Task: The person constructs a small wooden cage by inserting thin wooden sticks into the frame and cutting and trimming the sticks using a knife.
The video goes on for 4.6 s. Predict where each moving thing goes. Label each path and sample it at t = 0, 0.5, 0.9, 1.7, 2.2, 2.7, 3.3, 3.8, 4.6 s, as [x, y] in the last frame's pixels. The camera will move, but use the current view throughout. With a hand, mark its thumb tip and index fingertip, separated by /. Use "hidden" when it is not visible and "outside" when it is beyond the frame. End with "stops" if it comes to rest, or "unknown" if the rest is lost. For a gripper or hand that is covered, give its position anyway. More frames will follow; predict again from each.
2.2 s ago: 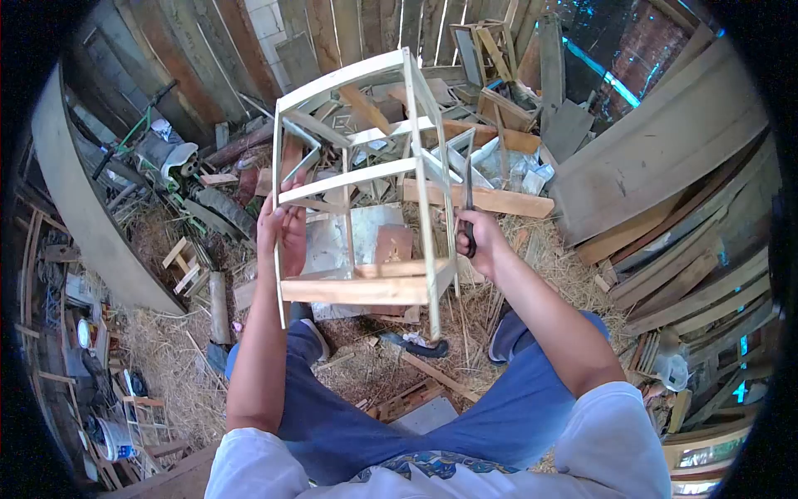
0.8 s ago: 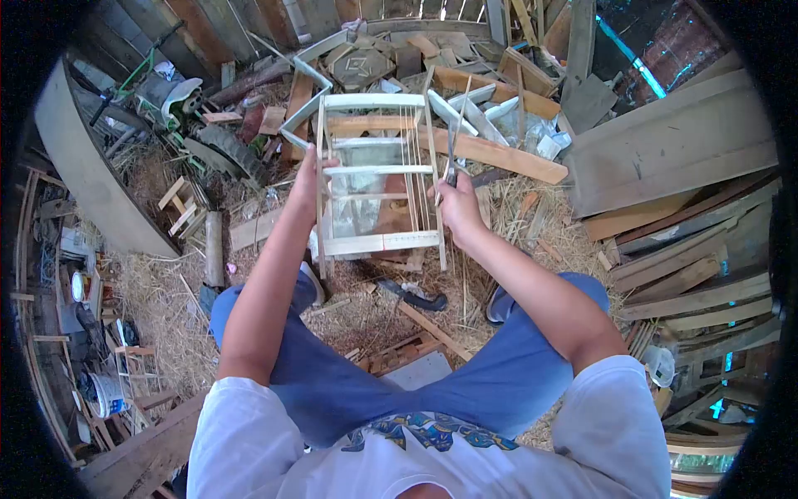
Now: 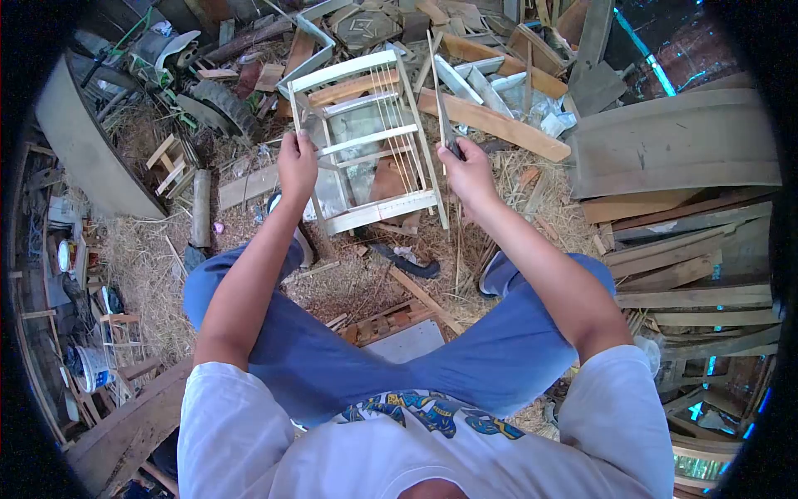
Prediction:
black-handled knife: [448, 132] [441, 145] [422, 163] [400, 174] [400, 169] [413, 158] [412, 156] [412, 156] [475, 64]
thin wooden stick: [439, 110] [417, 110] [404, 125] [375, 140] [377, 142] [375, 145] [374, 145] [374, 141] [407, 102]
left hand: [304, 130]/[308, 145] [304, 126]/[307, 137] [307, 128]/[300, 129] [362, 109]/[364, 114] [371, 105]/[368, 111] [370, 106]/[367, 109] [370, 106]/[366, 112] [367, 103]/[365, 106] [410, 90]/[417, 91]
right hand: [440, 147]/[440, 149] [431, 163]/[434, 161] [415, 182]/[419, 179] [397, 195]/[408, 194] [399, 193]/[406, 198] [407, 180]/[412, 189] [407, 179]/[412, 188] [408, 179]/[412, 187] [493, 87]/[491, 91]

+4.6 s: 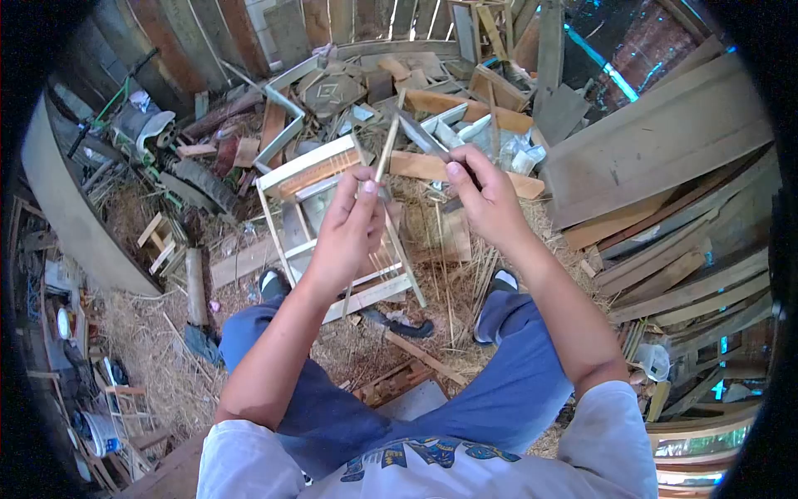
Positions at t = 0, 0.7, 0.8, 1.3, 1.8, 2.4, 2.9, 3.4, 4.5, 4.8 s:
black-handled knife: [431, 145] [459, 151] [448, 160] [415, 187] [501, 128] [410, 187] [482, 153] [413, 193] [397, 200] [425, 172]
thin wooden stick: [372, 197] [431, 190] [429, 191] [408, 196] [391, 202] [409, 197] [388, 211] [408, 202] [400, 196] [394, 200]
left hand: [372, 186]/[379, 184] [435, 188]/[447, 199] [431, 192]/[444, 203] [409, 201]/[411, 218] [390, 203]/[398, 219] [412, 200]/[414, 210] [390, 212]/[396, 224] [410, 205]/[415, 217] [400, 206]/[409, 222] [399, 213]/[407, 228]
right hand: [451, 166]/[450, 168] [480, 172]/[480, 172] [470, 179]/[475, 178] [435, 199]/[451, 198] [508, 145]/[502, 150] [432, 198]/[451, 200] [491, 160]/[487, 167] [432, 202]/[451, 205] [416, 209]/[434, 201] [438, 173]/[445, 172]

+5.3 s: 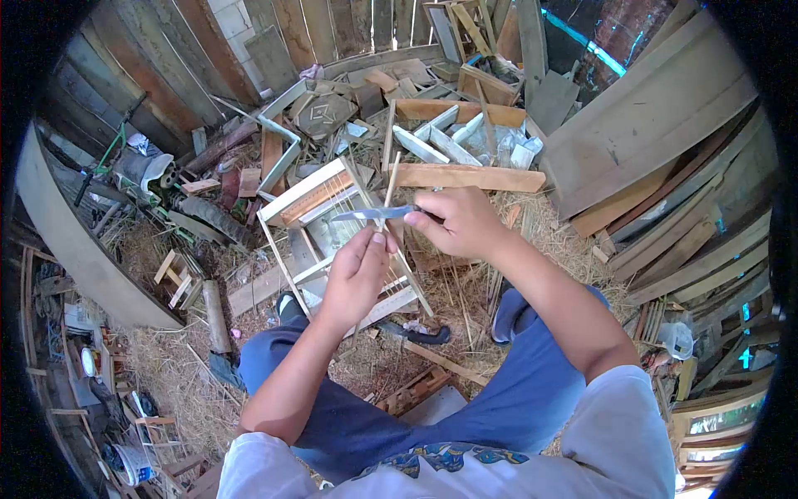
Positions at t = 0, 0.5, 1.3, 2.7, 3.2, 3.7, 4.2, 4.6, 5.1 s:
black-handled knife: [389, 212] [458, 142] [392, 216] [471, 152] [389, 215] [494, 117] [390, 216] [493, 129] [393, 214]
thin wooden stick: [380, 227] [419, 251] [393, 225] [384, 223] [391, 227] [422, 259] [393, 231] [396, 234] [398, 226]
left hand: [381, 234]/[393, 249] [417, 265]/[417, 275] [395, 233]/[400, 248] [382, 223]/[396, 237] [391, 230]/[401, 244] [422, 272]/[431, 287] [392, 238]/[402, 254] [395, 239]/[407, 255] [400, 229]/[408, 243]
right hand: [410, 219]/[431, 218] [467, 145]/[471, 157] [412, 223]/[434, 220] [477, 150]/[468, 163] [409, 224]/[432, 223] [501, 132]/[498, 138] [409, 225]/[430, 222] [489, 148]/[487, 146] [413, 222]/[432, 221]

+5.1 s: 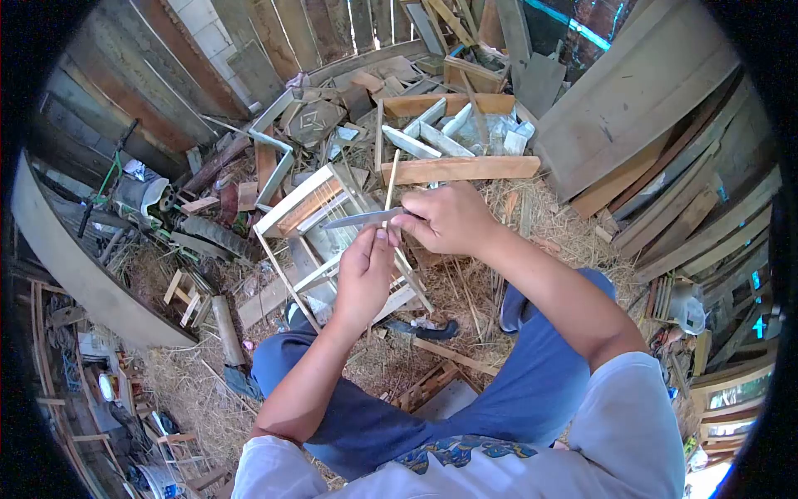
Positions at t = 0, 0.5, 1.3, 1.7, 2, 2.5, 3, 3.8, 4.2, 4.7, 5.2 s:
black-handled knife: [378, 216] [399, 190] [413, 167] [367, 225] [436, 138] [378, 210] [425, 144] [385, 227] [493, 113] [375, 215] [464, 132]
thin wooden stick: [384, 227] [365, 233] [366, 242] [373, 233] [386, 244] [377, 229] [388, 232] [391, 234] [392, 249] [380, 229] [389, 240]
left hand: [385, 230]/[395, 243] [363, 236]/[377, 247] [367, 250]/[380, 260] [371, 244]/[383, 247] [385, 253]/[394, 265] [377, 233]/[389, 246] [386, 241]/[395, 255] [389, 242]/[399, 257] [391, 256]/[402, 270] [380, 235]/[390, 248] [388, 247]/[395, 265]
right hand: [398, 222]/[418, 219] [420, 203]/[434, 205] [423, 179]/[437, 188] [390, 232]/[410, 228] [444, 143]/[449, 159] [398, 216]/[423, 216] [439, 157]/[444, 165] [410, 233]/[433, 232] [491, 131]/[491, 145] [400, 222]/[424, 223] [474, 134]/[481, 152]

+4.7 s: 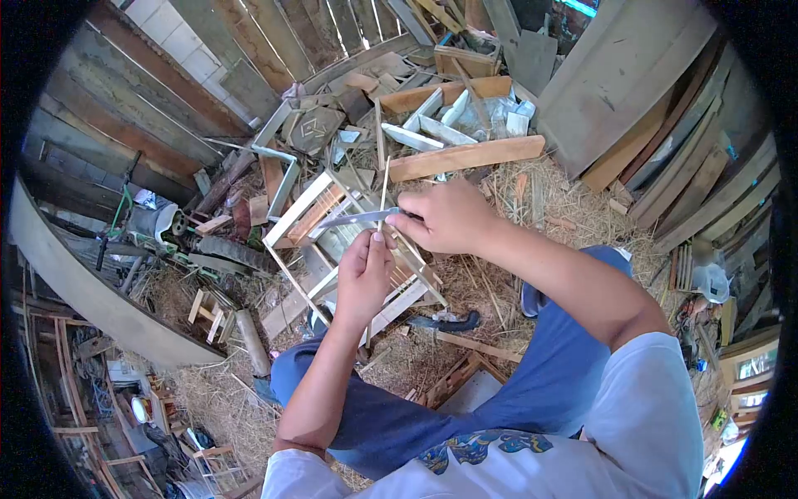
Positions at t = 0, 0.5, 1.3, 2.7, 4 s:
black-handled knife: [372, 216] [453, 120] [379, 181] [369, 211] [416, 143]
left hand: [379, 235]/[392, 247] [387, 246]/[397, 263] [382, 235]/[389, 252] stops
right hand: [397, 220]/[423, 217] [463, 120]/[475, 138] [410, 187]/[429, 189] [391, 216]/[416, 213] [429, 161]/[446, 170]

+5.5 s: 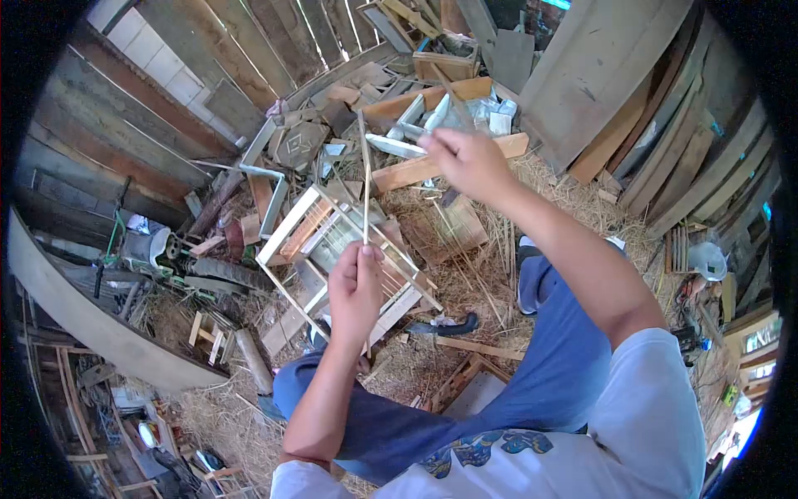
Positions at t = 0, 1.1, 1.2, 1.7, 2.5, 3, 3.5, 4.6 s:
black-handled knife: [415, 132] [360, 232] [358, 238] [416, 142] [392, 206] [387, 230] [388, 239] [385, 231]
thin wooden stick: [365, 242] [368, 245] [367, 244] [362, 251] [384, 245] [386, 245] [393, 250] [389, 245]
left hand: [368, 248]/[382, 258] [372, 251]/[383, 258] [371, 248]/[381, 256] [362, 254]/[376, 261] [386, 250]/[396, 253] [387, 250]/[399, 256] [397, 258]/[401, 271] [393, 256]/[403, 265]
right hand: [422, 144]/[437, 157] [384, 237]/[405, 226] [382, 239]/[404, 229] [416, 157]/[429, 170] [395, 225]/[417, 226] [400, 238]/[408, 230] [409, 233]/[410, 232] [402, 230]/[412, 229]

